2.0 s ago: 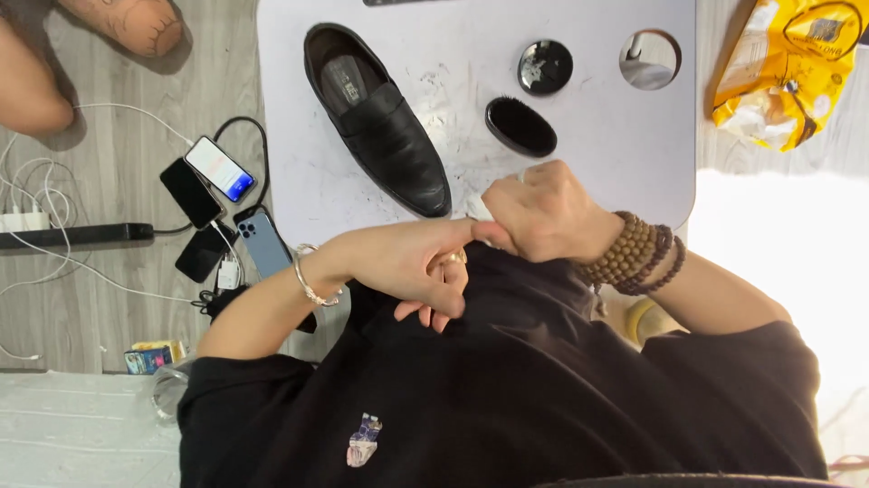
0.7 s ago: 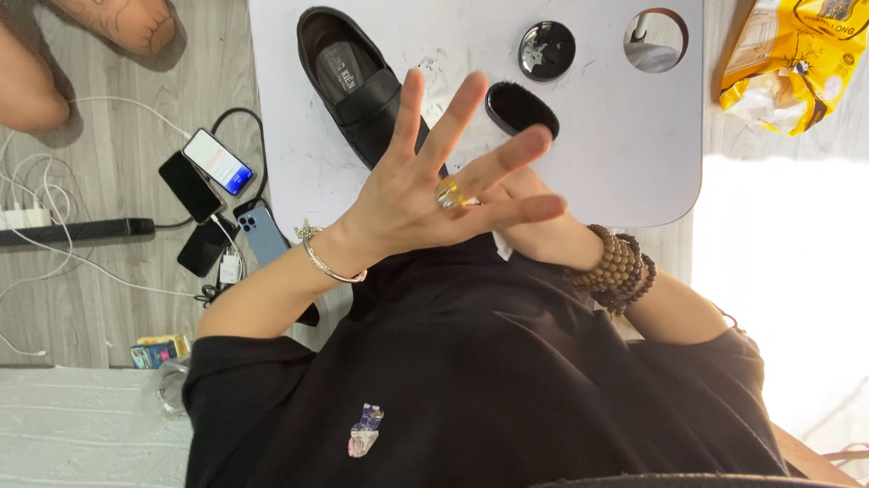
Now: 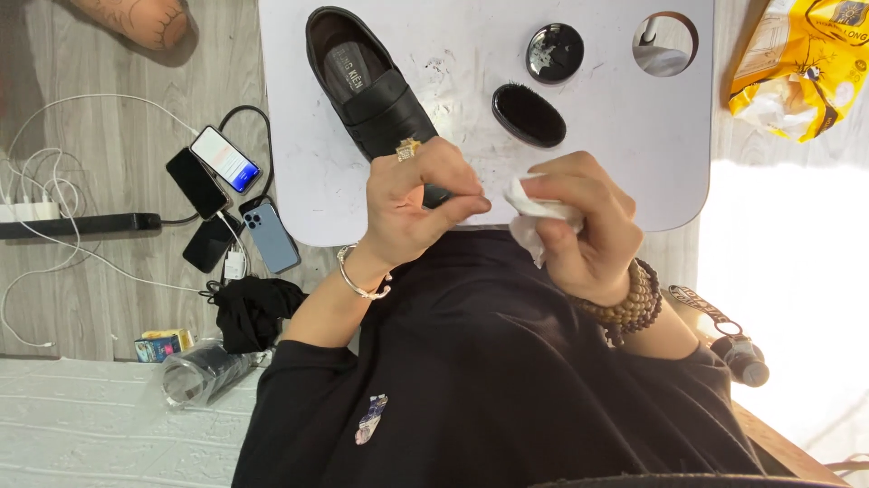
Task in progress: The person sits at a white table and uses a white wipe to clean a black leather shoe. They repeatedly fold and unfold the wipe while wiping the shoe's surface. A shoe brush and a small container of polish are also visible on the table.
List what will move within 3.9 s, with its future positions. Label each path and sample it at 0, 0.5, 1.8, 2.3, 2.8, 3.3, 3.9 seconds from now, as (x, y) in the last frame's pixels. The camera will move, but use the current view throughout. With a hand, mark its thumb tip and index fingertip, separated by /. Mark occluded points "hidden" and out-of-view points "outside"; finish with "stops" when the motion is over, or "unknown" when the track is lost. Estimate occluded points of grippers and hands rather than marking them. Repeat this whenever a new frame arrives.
white wet wipe: (535, 217) (495, 207) (529, 170) (515, 189) (513, 196) (465, 250) (472, 240)
left hand: (495, 208)/(476, 198) (493, 191)/(473, 189) (305, 208)/(401, 76) (442, 204)/(447, 165) (465, 185)/(477, 162) (480, 200)/(487, 173) (467, 208)/(464, 184)
right hand: (539, 226)/(525, 181) (521, 197)/(492, 186) (511, 192)/(552, 118) (507, 205)/(526, 145) (517, 217)/(536, 155) (490, 229)/(486, 218) (501, 246)/(500, 222)

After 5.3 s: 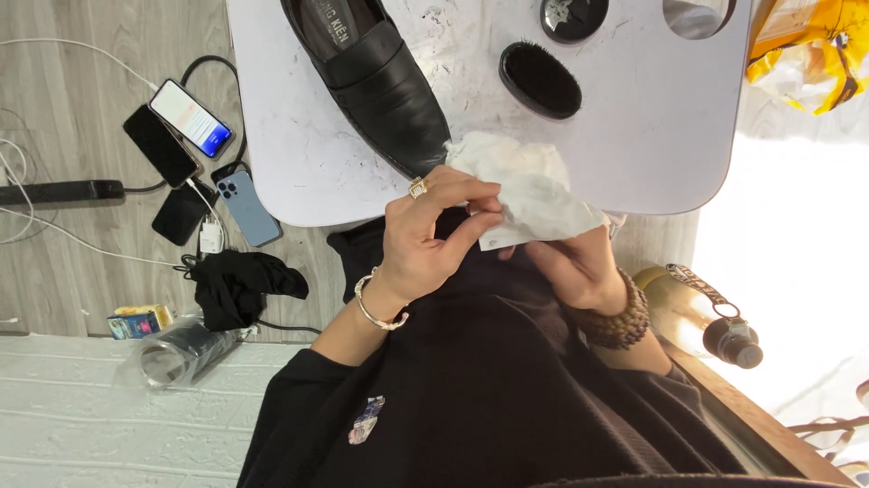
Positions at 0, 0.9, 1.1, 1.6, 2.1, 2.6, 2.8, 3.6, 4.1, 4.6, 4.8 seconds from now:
white wet wipe: (527, 190) (574, 195) (563, 192) (562, 193) (565, 182) (570, 196) (573, 248) (580, 209) (549, 185) (523, 174) (528, 172)
left hand: (504, 217)/(501, 190) (504, 212)/(508, 189) (497, 209)/(507, 189) (495, 216)/(507, 196) (495, 209)/(510, 170) (501, 248)/(468, 227) (501, 256)/(464, 252) (524, 230)/(517, 232) (505, 214)/(514, 208) (497, 195)/(504, 185) (504, 195)/(507, 182)
right hand: (517, 233)/(505, 223) (513, 217)/(540, 214) (505, 210)/(539, 218) (501, 212)/(529, 209) (509, 215)/(527, 202) (529, 238)/(544, 199) (524, 254)/(548, 206) (507, 251)/(532, 248) (525, 215)/(556, 232) (506, 192)/(532, 205) (511, 188)/(531, 206)

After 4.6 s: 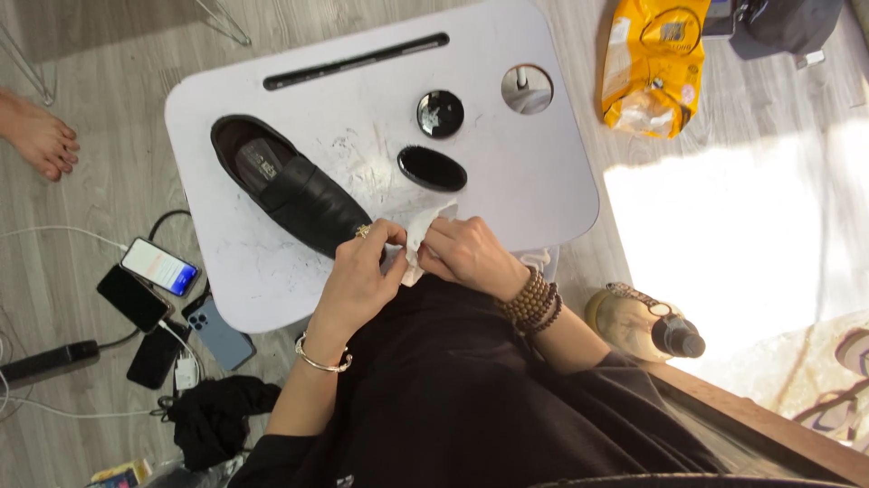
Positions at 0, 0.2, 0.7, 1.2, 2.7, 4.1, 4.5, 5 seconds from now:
white wet wipe: (421, 233) (424, 231) (430, 216) (433, 219) (438, 222) (430, 248) (416, 240) (393, 240)
left hand: (405, 254)/(406, 245) (412, 253)/(409, 242) (427, 238)/(408, 229) (430, 236)/(412, 225) (370, 248)/(373, 227) (403, 239)/(397, 235) (405, 234)/(396, 228) (401, 223)/(384, 204)
right hand: (414, 250)/(439, 255) (416, 246)/(437, 256) (414, 248)/(435, 252) (419, 235)/(432, 256) (439, 223)/(442, 233) (437, 271)/(440, 249) (432, 245)/(433, 241) (410, 234)/(405, 220)

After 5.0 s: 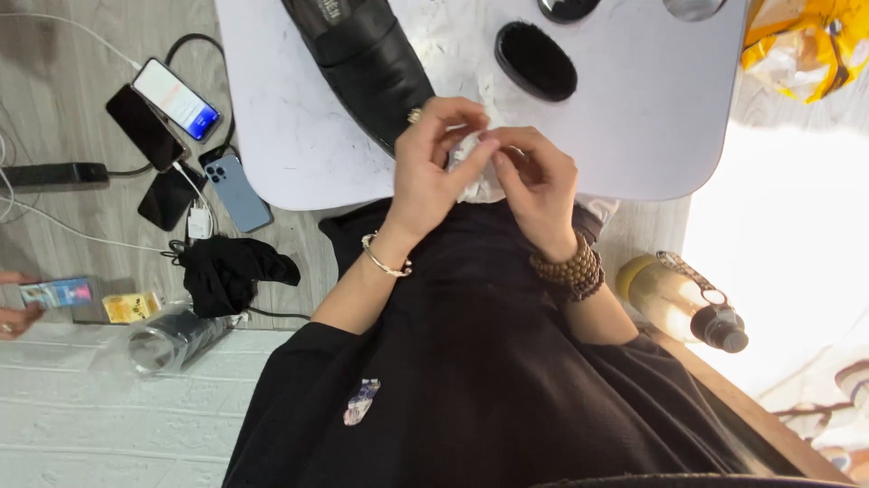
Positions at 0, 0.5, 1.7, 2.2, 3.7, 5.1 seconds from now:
white wet wipe: (475, 163) (495, 180) (522, 154) (532, 153) (533, 201) (531, 201)
left hand: (493, 145)/(481, 115) (495, 174)/(492, 140) (515, 180)/(493, 157) (526, 186)/(510, 171) (512, 191)/(491, 162) (521, 188)/(530, 174)
right hand: (494, 160)/(494, 141) (510, 147)/(498, 133) (524, 186)/(531, 185) (525, 189)/(528, 183) (547, 205)/(548, 198) (532, 177)/(538, 178)

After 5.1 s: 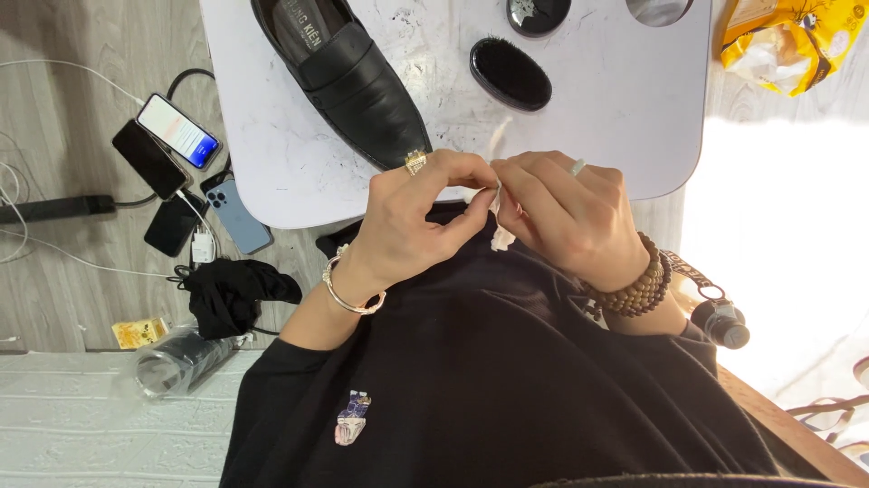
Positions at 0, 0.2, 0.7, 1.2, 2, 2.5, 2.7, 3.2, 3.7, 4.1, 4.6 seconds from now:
white wet wipe: (498, 201) (483, 209) (483, 211) (483, 211) (484, 213) (479, 220) (478, 216) (492, 162) (491, 197) (498, 200) (506, 147)
left hand: (488, 189)/(492, 174) (487, 189)/(493, 176) (483, 187)/(489, 174) (485, 184)/(487, 172) (477, 183)/(486, 175) (477, 185)/(484, 176) (478, 182)/(483, 170) (454, 168)/(455, 148) (432, 190)/(429, 172) (463, 210)/(449, 189) (470, 191)/(475, 176)
right hand: (497, 177)/(504, 177) (493, 179)/(504, 177) (493, 171)/(498, 174) (494, 169)/(496, 169) (486, 179)/(488, 172) (494, 166)/(491, 182) (494, 163)/(487, 178) (510, 155)/(499, 164) (528, 181)/(511, 193) (522, 195)/(509, 201) (488, 187)/(484, 179)

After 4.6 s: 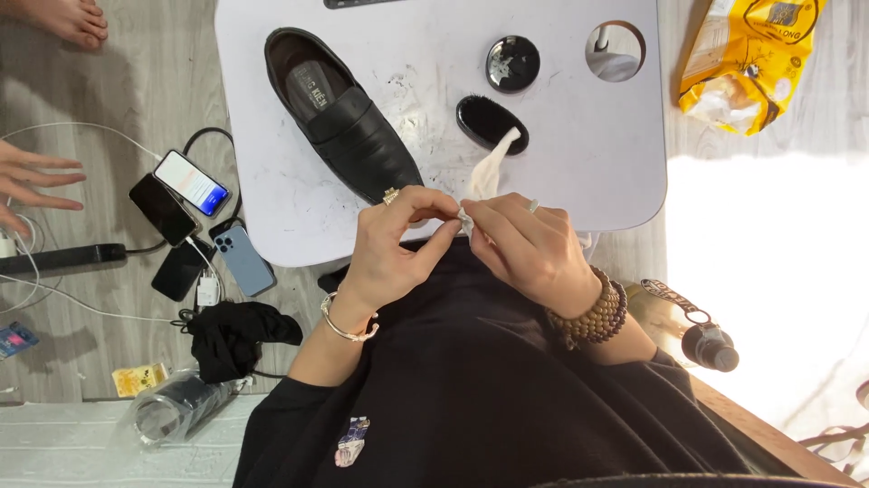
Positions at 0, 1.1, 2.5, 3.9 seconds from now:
white wet wipe: (483, 183) (486, 186) (463, 226) (472, 227)
left hand: (455, 222)/(458, 208) (460, 219)/(458, 206) (461, 201)/(461, 179) (462, 231)/(454, 215)
right hand: (469, 216)/(466, 210) (466, 222)/(465, 213) (477, 201)/(471, 201) (474, 225)/(477, 222)

